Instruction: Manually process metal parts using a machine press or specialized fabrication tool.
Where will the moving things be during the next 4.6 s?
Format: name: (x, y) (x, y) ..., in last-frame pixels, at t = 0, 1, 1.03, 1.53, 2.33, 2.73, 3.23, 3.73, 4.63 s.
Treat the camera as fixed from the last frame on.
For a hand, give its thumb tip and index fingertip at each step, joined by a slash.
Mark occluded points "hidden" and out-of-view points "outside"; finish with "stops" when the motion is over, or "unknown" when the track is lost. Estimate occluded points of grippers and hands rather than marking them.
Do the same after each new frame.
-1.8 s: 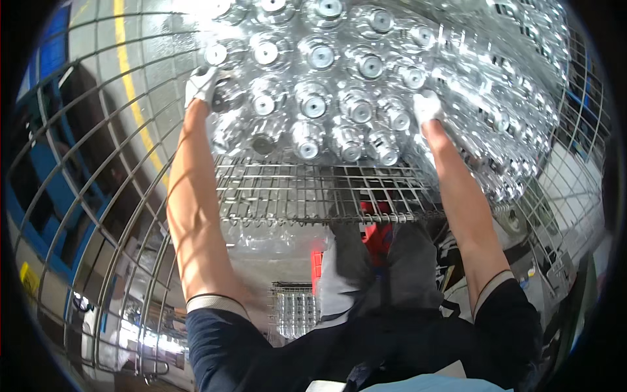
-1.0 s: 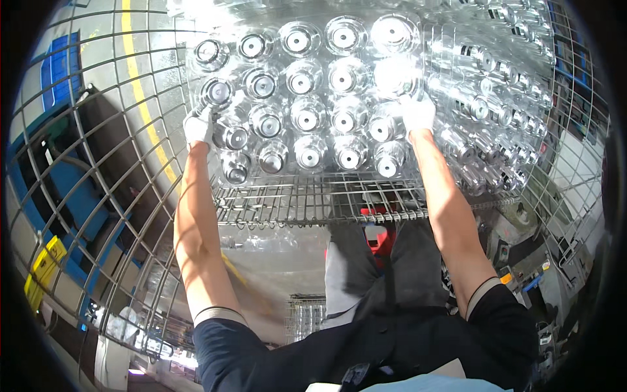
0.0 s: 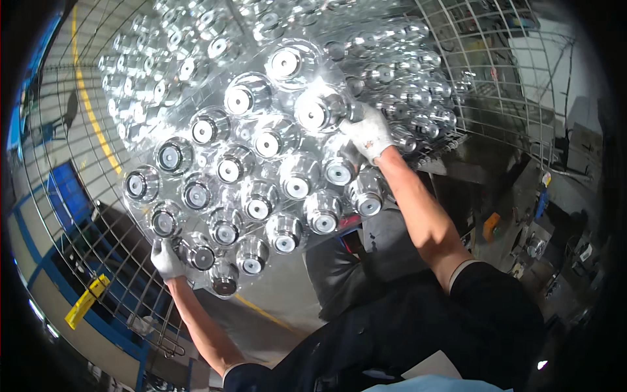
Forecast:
clear plastic tray of metal parts: (255, 167) (366, 109) (361, 110) (341, 64) stops
clear plastic tray of metal parts: hidden (233, 149) (233, 149) (233, 149) (239, 160) (241, 161) (240, 158) (231, 167) (211, 185)
shiny flanged metal cup: hidden hidden hidden hidden (212, 214) (215, 217) (217, 215) (213, 226) (197, 283)
shiny flanged metal cup: hidden hidden hidden hidden (231, 205) (234, 207) (233, 204) (226, 212) (214, 264)
shiny flanged metal cup: hidden hidden hidden hidden (200, 193) (201, 195) (202, 192) (198, 205) (169, 257)
left hand: (166, 235)/(166, 231) (291, 125)/(291, 124) (291, 126)/(290, 126) (297, 149)/(281, 144) (194, 191)/(189, 192) (193, 184)/(191, 186) (192, 180)/(193, 180) (183, 196)/(183, 195) (142, 238)/(143, 232)
right hand: (343, 121)/(342, 106) (446, 71)/(444, 67) (445, 72)/(442, 69) (466, 76)/(464, 70) (295, 132)/(299, 130) (292, 129)/(301, 125) (289, 127)/(289, 128) (273, 133)/(280, 134) (273, 138)/(296, 136)

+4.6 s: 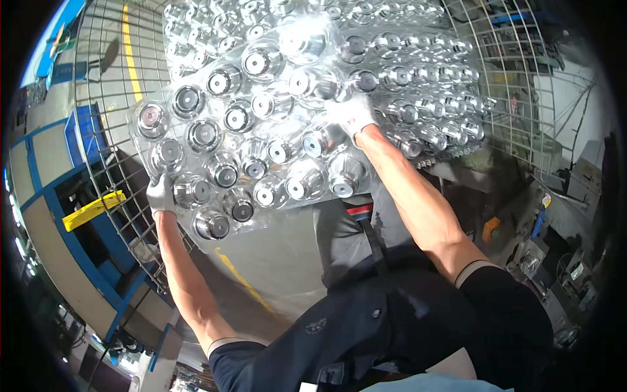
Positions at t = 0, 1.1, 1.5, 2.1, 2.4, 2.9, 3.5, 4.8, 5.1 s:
clear plastic tray of metal parts: (253, 132) (411, 96) (399, 94) (405, 94) (409, 94) stops
shiny flanged metal cup: (212, 224) (373, 166) (370, 168) (374, 169) (375, 167) stops
shiny flanged metal cup: (238, 205) (405, 156) (402, 157) (406, 159) (407, 157) stops
shiny flanged metal cup: (194, 190) (373, 127) (366, 130) (368, 130) (369, 127) stops
left hand: (166, 172)/(167, 167) (352, 101)/(343, 103) (353, 100)/(342, 101) (331, 117)/(328, 114) (328, 113)/(319, 112) (308, 140)/(301, 137) (343, 231)/(334, 231) (314, 163)/(304, 160) (302, 140)/(304, 132)
right hand: (323, 100)/(339, 105) (481, 90)/(478, 89) (478, 81)/(479, 74) (470, 78)/(466, 73) (468, 75)/(465, 73) (489, 94)/(491, 87) (428, 244)/(435, 242) (421, 245)/(418, 244) (418, 268)/(417, 264)

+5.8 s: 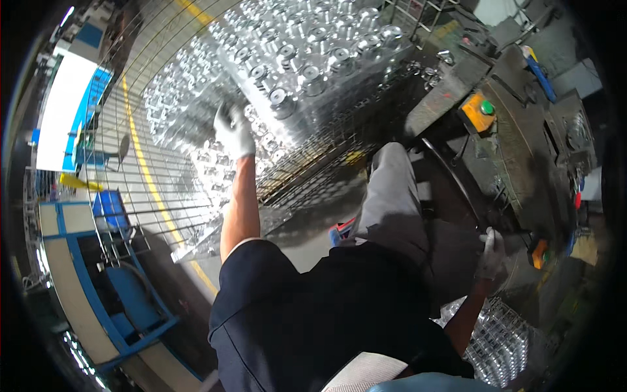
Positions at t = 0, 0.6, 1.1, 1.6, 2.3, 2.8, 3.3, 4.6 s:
shiny flanged metal cup: (281, 102) (267, 91) (427, 171) (486, 178) (529, 159) (568, 140) (569, 128) (585, 146)
left hand: (242, 109)/(226, 104) (281, 90)/(258, 81) (410, 155)/(432, 157) (462, 158)/(477, 169) (507, 146)/(513, 152) (560, 126)/(559, 137) (548, 115)/(557, 126) (490, 73)/(484, 65)
right hand: (493, 233)/(490, 230) (487, 205)/(484, 201) (437, 178)/(447, 157) (495, 176)/(494, 164) (529, 188)/(527, 177) (502, 217)/(503, 209) (525, 229)/(525, 222) (547, 264)/(553, 258)

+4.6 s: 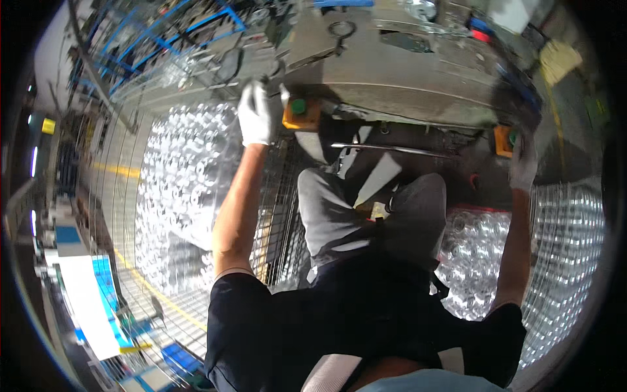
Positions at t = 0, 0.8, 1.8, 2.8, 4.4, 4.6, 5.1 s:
shiny flanged metal cup: (419, 8) (419, 8) (419, 8) (402, 58) hidden hidden hidden
shiny flanged metal cup: (197, 204) (197, 204) hidden (233, 186) (432, 174) (441, 153) (418, 10)
red-handled toggle clamp: (479, 35) (479, 35) (492, 49) (474, 55) stops
left hand: (261, 85)/(261, 80) (308, 136)/(290, 116) (208, 200)/(191, 200) (217, 207)/(220, 187) (378, 146)/(394, 142) (380, 137)/(393, 128) (386, 10)/(403, 13)
right hand: (521, 138)/(523, 125) (486, 140)/(506, 126) (483, 63)/(489, 61) (385, 60)/(406, 53) (491, 277)/(499, 272) (484, 267)/(497, 261) (469, 190)/(482, 175)

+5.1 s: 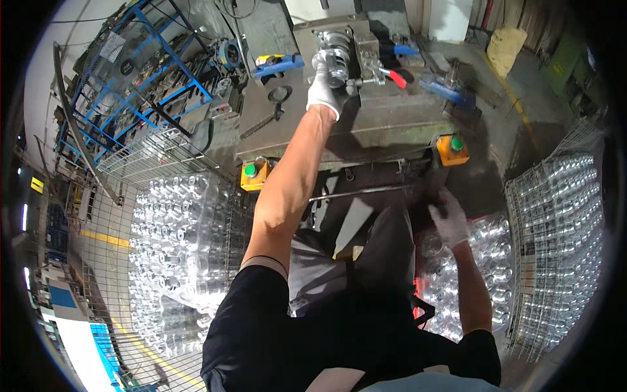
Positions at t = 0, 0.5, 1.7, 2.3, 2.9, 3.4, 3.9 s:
shiny flanged metal cup: (333, 57) (334, 48) (239, 86) (239, 86) (239, 86) (239, 86) (268, 83)
shiny flanged metal cup: hidden (163, 279) hidden hidden (167, 286) (170, 258) (243, 251)
red-handled toggle clamp: (395, 77) (393, 73) (299, 85) (299, 85) (385, 65) (397, 77) (397, 77)
left hand: (318, 62)/(335, 61) (341, 57)/(351, 49) (284, 178)/(264, 157) (166, 280)/(162, 281) (171, 278)/(160, 284) (163, 261)/(158, 264) (239, 259)/(228, 246)
right hand: (434, 208)/(445, 190) (393, 86)/(406, 69) (446, 148)/(456, 128) (408, 158)/(420, 135) (398, 53)/(405, 56) (336, 83)/(355, 72) (326, 66)/(335, 69)

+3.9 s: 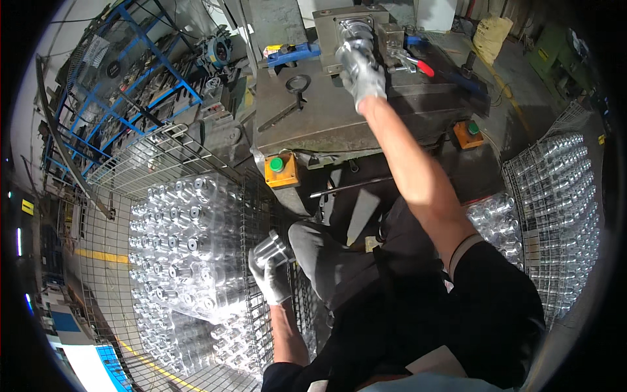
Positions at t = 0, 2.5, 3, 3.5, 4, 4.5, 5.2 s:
shiny flanged metal cup: (271, 252) (370, 54) (364, 34) stops
red-handled toggle clamp: (422, 67) (422, 67) (422, 67) (420, 57) (423, 52) stops
left hand: (270, 261)/(253, 248) (357, 54)/(359, 54) (355, 33)/(358, 44) (353, 36)/(360, 48) (305, 169)/(291, 149) (316, 174)/(294, 152) (184, 259)/(168, 267)
right hand: (353, 53)/(359, 57) (465, 265)/(471, 255) (440, 138)/(446, 117) (417, 29)/(414, 38) (466, 134)/(473, 117) (468, 131)/(482, 113) (419, 96)/(431, 70)

